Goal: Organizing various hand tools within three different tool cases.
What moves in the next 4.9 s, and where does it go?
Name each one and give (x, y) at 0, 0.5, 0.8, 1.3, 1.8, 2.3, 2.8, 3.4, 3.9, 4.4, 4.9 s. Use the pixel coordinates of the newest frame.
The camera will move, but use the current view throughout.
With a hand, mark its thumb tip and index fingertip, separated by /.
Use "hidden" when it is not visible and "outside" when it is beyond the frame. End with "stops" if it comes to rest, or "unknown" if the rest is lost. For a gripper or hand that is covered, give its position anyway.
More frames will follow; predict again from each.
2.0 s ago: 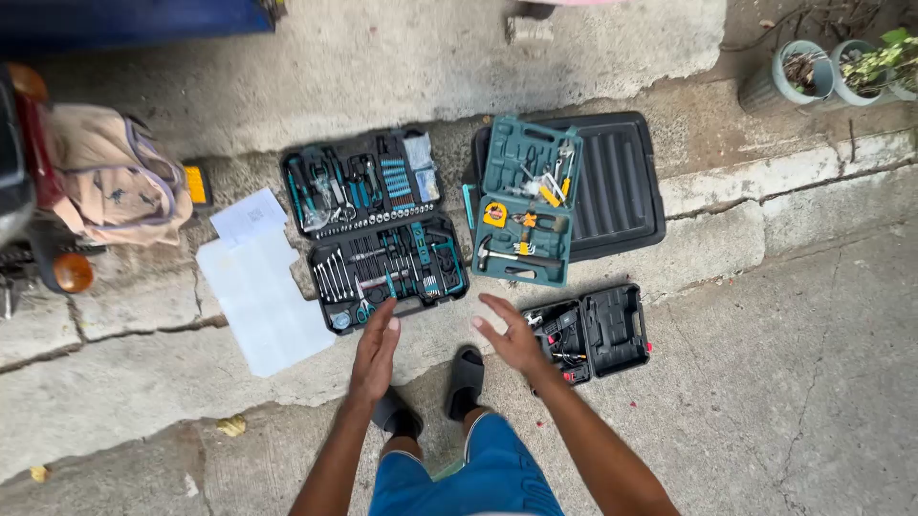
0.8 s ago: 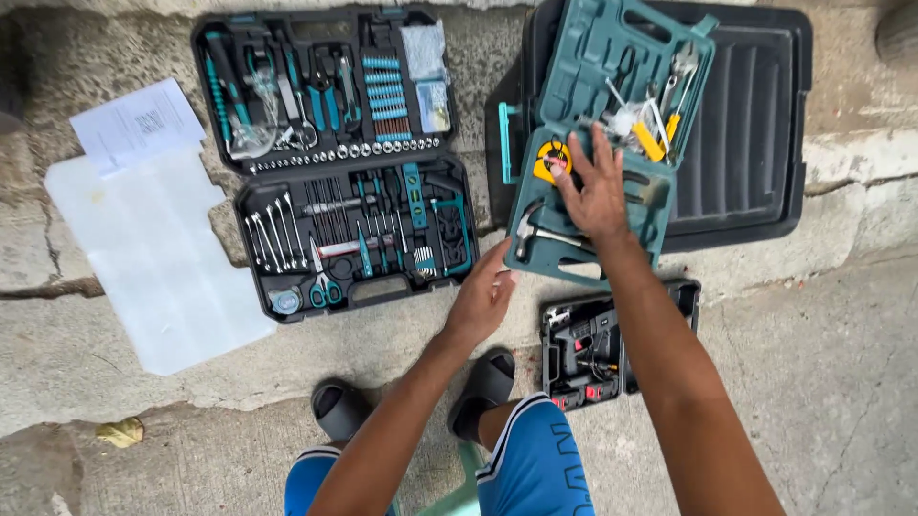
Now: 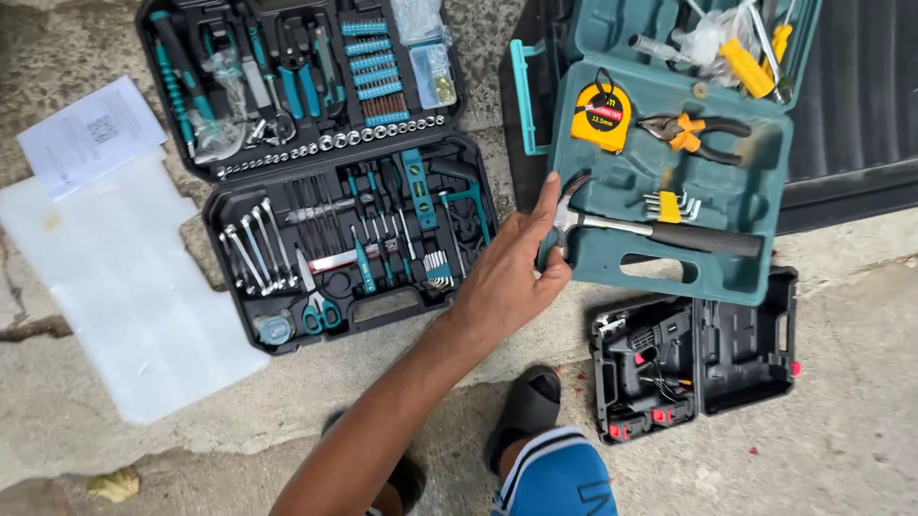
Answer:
teal tool case: (681, 93) (696, 116) (733, 141) (802, 144) (768, 115) (792, 148) (788, 141) (806, 150) stops
orange and black pliers: (691, 135) (691, 135) (691, 135) (691, 135) (691, 135) (743, 139) (749, 139) (891, 134) outside outside outside
small clear plastic bag: (713, 39) (713, 39) (713, 39) (713, 39) (713, 39) (713, 39) (713, 39) (713, 39) (767, 33) (816, 27) outside
thick yellow screwdriver: (740, 62) (740, 62) (740, 62) (740, 62) (740, 62) (740, 62) (740, 62) (740, 62) (785, 44) (824, 13) outside
left hand: (555, 259)/(548, 172) (561, 258)/(560, 178) (635, 309)/(657, 240) (646, 287)/(653, 241) (639, 280)/(660, 228) (625, 321)/(643, 256) (600, 297)/(633, 256) (621, 315)/(638, 256) stops

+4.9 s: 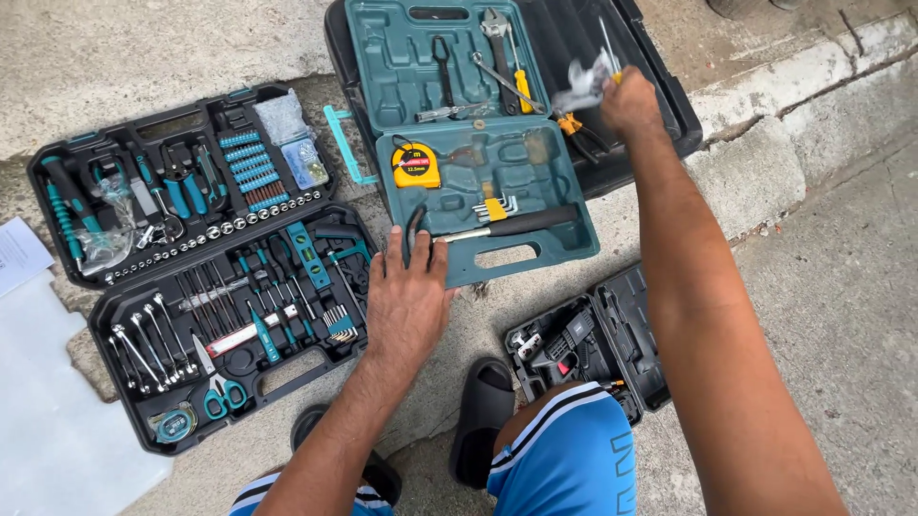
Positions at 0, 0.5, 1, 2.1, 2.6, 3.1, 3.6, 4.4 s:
small clear plastic bag: (584, 85) (601, 96) (625, 111) stops
thick yellow screwdriver: (615, 73) (617, 105) (618, 134) stops
adjustable wrench with black handle: (501, 57) (501, 57) (500, 46) (572, 71) (585, 112) stops
silver combination wrench: (505, 82) (505, 82) (488, 80) hidden (622, 160) stops
hex key set in yellow holder: (495, 209) (495, 209) (495, 209) (495, 209) (495, 209) (512, 235) (576, 135) hidden
clear tester screwdriver: (452, 112) (452, 112) (452, 112) (452, 112) (465, 124) (475, 133) (501, 137) (578, 115)
left hand: (454, 295)/(437, 243) (456, 299)/(437, 245) (458, 300)/(440, 245) (457, 217)/(421, 178) (454, 151)/(451, 136) (431, 149)/(431, 140) (476, 153)/(471, 151) (488, 176)/(471, 143)
right hand: (607, 77)/(617, 79) (527, 80)/(541, 68) (502, 96)/(521, 84) (570, 108)/(590, 87) (516, 175)/(513, 159) (503, 252)/(495, 223) (564, 139)/(566, 131) (578, 141)/(573, 139)

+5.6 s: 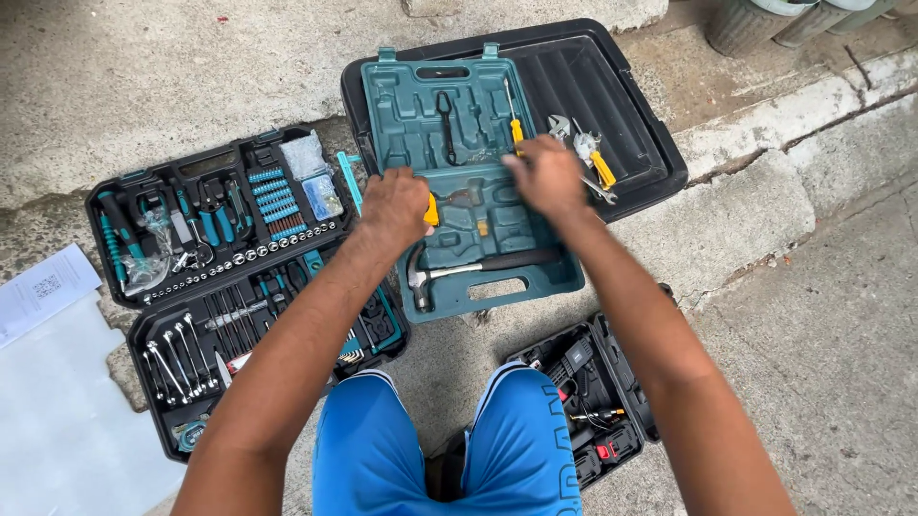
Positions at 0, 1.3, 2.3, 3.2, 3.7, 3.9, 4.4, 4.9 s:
adjustable wrench with black handle: (562, 136) (562, 136) (562, 136) (562, 136) (562, 136) (562, 136) (571, 162) (575, 160)
black spring clamp tool: (448, 126) (566, 127) hidden (554, 128) stops
left hand: (428, 234)/(415, 195) (438, 220)/(421, 186) (428, 213)/(417, 177) (407, 214)/(377, 178) (475, 237)/(428, 166) (435, 189)/(406, 154) (424, 222)/(427, 198) (425, 225)/(423, 193)
right hand: (506, 159)/(516, 144) (571, 157)/(580, 154) (512, 137)/(519, 131) (416, 228)/(405, 198) (485, 236)/(499, 177) (568, 183)/(582, 159) (579, 190)/(586, 181) (595, 187)/(600, 184)

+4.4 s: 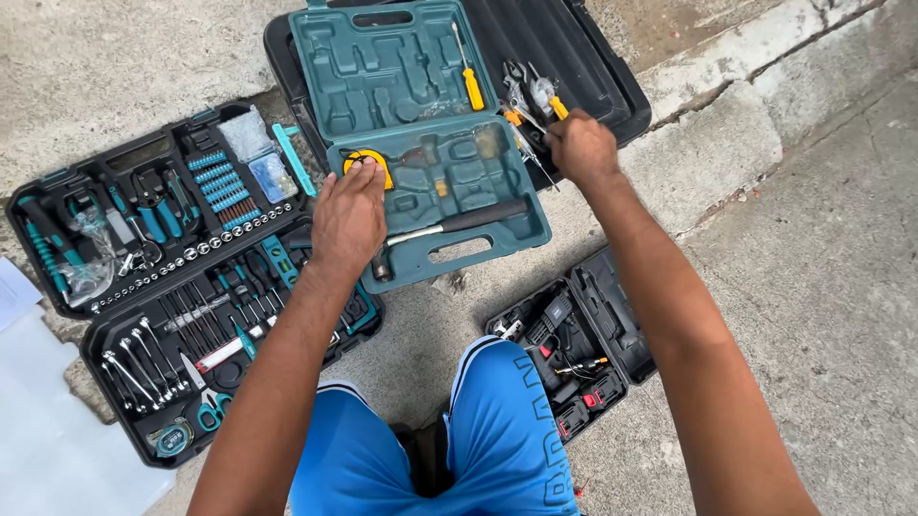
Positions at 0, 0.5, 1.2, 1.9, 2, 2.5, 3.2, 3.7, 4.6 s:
adjustable wrench with black handle: (529, 115) (534, 111) (527, 105) (548, 71) (565, 55) (515, 124) (431, 203) (431, 207) (443, 203)
left hand: (378, 195)/(378, 168) (379, 199)/(373, 163) (413, 212)/(371, 152) (414, 213)/(370, 155) (414, 215)/(371, 157) (390, 200)/(364, 160) (367, 200)/(345, 166) (399, 209)/(340, 170) (414, 207)/(346, 162)
right hand: (543, 142)/(550, 131) (559, 139)/(565, 134) (541, 111)/(550, 108) (569, 91)/(574, 81) (588, 78)/(588, 73) (570, 122)/(563, 116) (486, 179)/(478, 177) (474, 196)/(469, 186) (485, 185)/(487, 139)

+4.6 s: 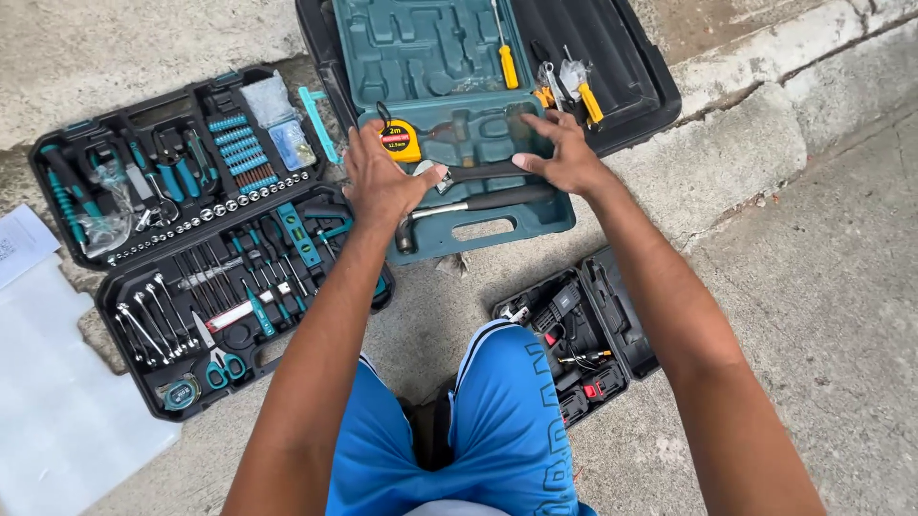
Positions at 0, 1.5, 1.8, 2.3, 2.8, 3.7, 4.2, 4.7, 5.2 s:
thick yellow screwdriver: (588, 99) (588, 99) (586, 93) (593, 49) (578, 47) (562, 78) (508, 70) (412, 41) (386, 60)
left hand: (442, 177)/(378, 124) (443, 162)/(385, 114) (444, 162)/(385, 116) (448, 160)/(399, 104) (449, 161)/(410, 113) (380, 148)/(358, 117) (449, 152)/(404, 100) (427, 153)/(397, 100) (413, 151)/(381, 100)
right hand: (515, 162)/(521, 115) (535, 128)/(547, 118) (584, 114)/(598, 111) (608, 75)/(616, 60) (590, 66)/(598, 54) (582, 93)/(587, 83) (537, 91)/(543, 77) (433, 68)/(440, 51) (401, 87)/(404, 74)

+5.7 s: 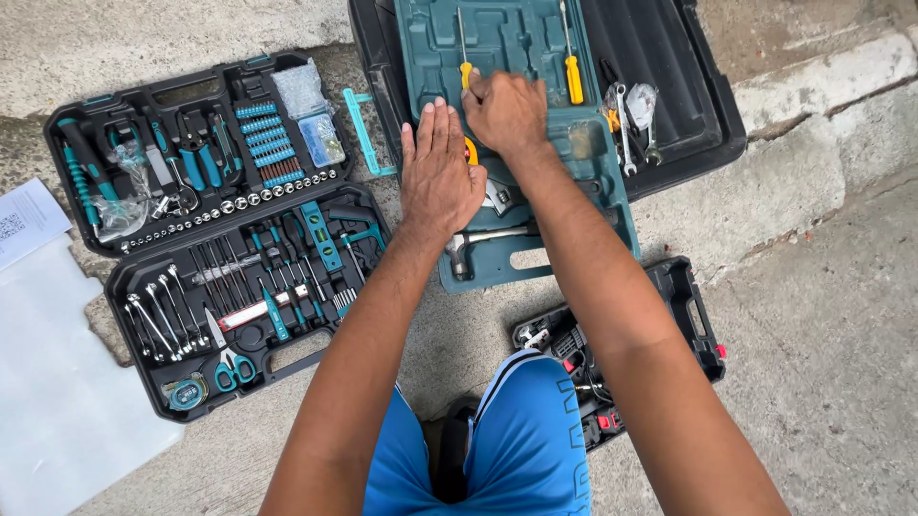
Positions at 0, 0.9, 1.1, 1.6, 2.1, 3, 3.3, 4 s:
small clear plastic bag: (641, 103) (641, 103) (641, 103) (641, 103) (641, 103) (641, 103) (641, 103) (697, 90)
thick yellow screwdriver: (466, 69) (476, 74) (477, 71) (542, 72) (551, 75) (540, 79) stops
silver combination wrench: (624, 129) (624, 129) (624, 129) (624, 129) (624, 129) (629, 129) (694, 83) (739, 83)
left hand: (474, 169)/(448, 110) (453, 153)/(406, 112) (454, 155)/(407, 113) (455, 151)/(409, 112) (456, 149)/(410, 112) (483, 156)/(438, 116) stops
right hand: (467, 91)/(474, 85) (468, 94)/(479, 75) (473, 87)/(484, 73) (541, 83)/(549, 76) (539, 92)/(553, 72) (626, 136)/(638, 132) (674, 103)/(675, 96) (705, 93)/(708, 96)

